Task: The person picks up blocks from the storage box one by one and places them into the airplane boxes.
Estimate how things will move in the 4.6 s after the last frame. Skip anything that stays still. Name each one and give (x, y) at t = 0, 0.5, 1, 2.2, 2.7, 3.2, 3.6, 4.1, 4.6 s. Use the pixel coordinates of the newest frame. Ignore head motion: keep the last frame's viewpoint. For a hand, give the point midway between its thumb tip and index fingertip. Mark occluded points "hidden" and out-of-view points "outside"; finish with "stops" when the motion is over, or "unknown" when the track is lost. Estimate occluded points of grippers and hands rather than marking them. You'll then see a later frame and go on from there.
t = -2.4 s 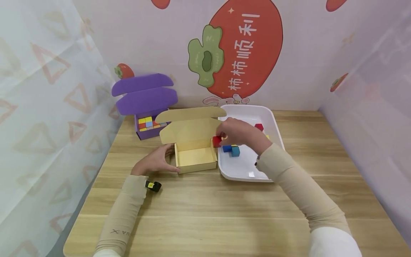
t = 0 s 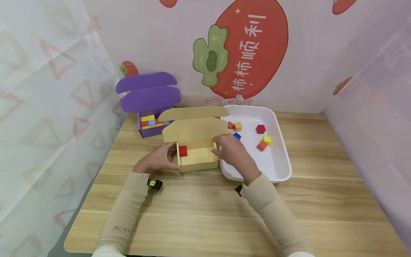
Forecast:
teal cube block: (238, 151) (238, 151) (237, 151) (191, 152) (184, 155) stops
right hand: (212, 149) (239, 152) (239, 153) (192, 155) (186, 161) (186, 161) (205, 145) (238, 135) (237, 146)

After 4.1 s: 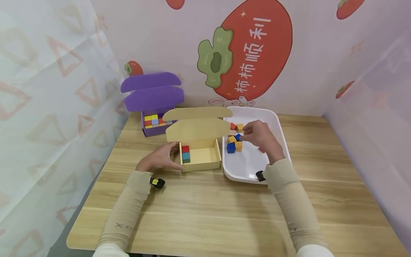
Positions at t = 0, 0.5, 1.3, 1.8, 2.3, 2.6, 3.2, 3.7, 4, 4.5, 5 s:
orange cube block: (239, 146) (238, 146) (231, 142) (202, 149) (188, 159) (186, 160) stops
right hand: (241, 136) (240, 147) (233, 145) (205, 151) (190, 162) (189, 162) (189, 164) (195, 157) (218, 143) (259, 137) (269, 148)

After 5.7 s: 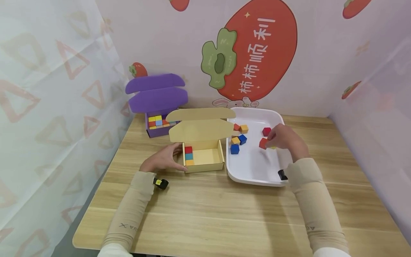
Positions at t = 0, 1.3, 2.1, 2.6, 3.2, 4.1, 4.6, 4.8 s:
orange-red cube block: (263, 143) (200, 148) (196, 151) stops
red cube block: (266, 131) (266, 131) (266, 131) (266, 131) (266, 131) (268, 131) (260, 130) (255, 131)
right hand: (267, 145) (201, 150) (197, 151) (209, 144) (265, 126) (269, 132) (263, 131) (258, 133)

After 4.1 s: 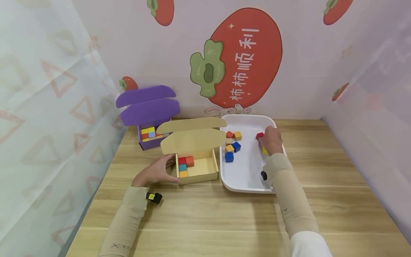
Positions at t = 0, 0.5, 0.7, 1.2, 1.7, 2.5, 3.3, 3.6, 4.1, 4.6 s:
red cube block: (260, 136) (252, 135) (247, 137) (215, 153) (192, 164) (190, 167) stops
yellow cube block: (265, 151) (265, 151) (265, 151) (265, 151) (265, 151) (265, 151) (265, 151) (265, 151) (263, 151) (257, 141)
right hand: (262, 137) (255, 137) (250, 139) (218, 156) (193, 167) (191, 168) (244, 141) (263, 144) (269, 147) (260, 143)

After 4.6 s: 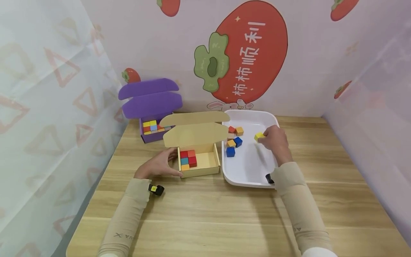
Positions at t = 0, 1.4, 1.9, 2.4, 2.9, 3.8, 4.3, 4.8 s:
yellow cube block: (259, 137) (197, 163) (193, 164) stops
right hand: (262, 139) (198, 163) (194, 166) (195, 167) (195, 169) (243, 137) (239, 144) (241, 141)

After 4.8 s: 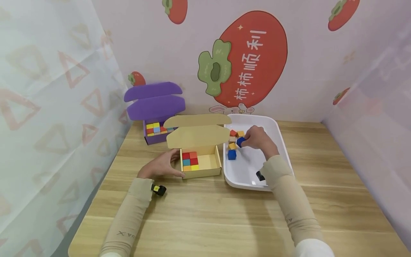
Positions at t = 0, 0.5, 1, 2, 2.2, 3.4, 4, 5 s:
blue cube block: (241, 142) (229, 144) (205, 150) (200, 156) stops
orange cube block: (232, 146) (232, 146) (232, 146) (232, 146) (232, 146) (232, 147) (233, 148) (203, 156)
right hand: (242, 144) (231, 146) (206, 152) (204, 156) (207, 152) (232, 148) (233, 149) (204, 160)

